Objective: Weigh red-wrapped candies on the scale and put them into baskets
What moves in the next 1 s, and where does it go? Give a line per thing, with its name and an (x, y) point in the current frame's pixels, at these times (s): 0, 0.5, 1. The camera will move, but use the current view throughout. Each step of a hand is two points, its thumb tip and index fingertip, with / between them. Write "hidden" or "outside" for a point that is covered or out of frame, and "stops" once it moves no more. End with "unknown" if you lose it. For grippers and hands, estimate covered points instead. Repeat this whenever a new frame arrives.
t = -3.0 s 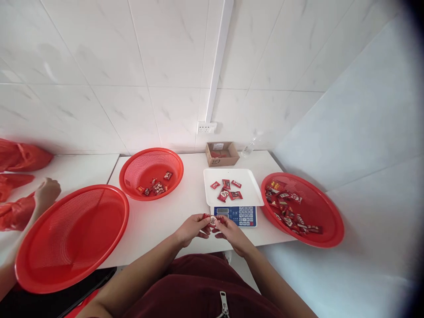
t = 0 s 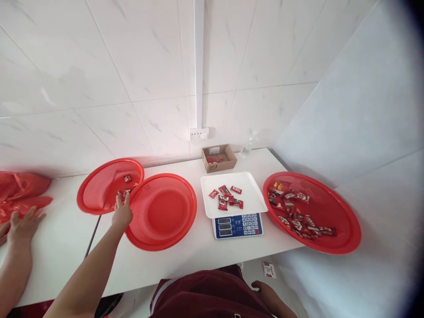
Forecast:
empty red plastic basket: (161, 211) (168, 215) (173, 224)
left hand: (130, 207)/(127, 194) (186, 239)/(186, 231) (202, 253)/(202, 235)
right hand: (255, 292)/(250, 292) (230, 210)/(228, 202) (222, 202)/(220, 200)

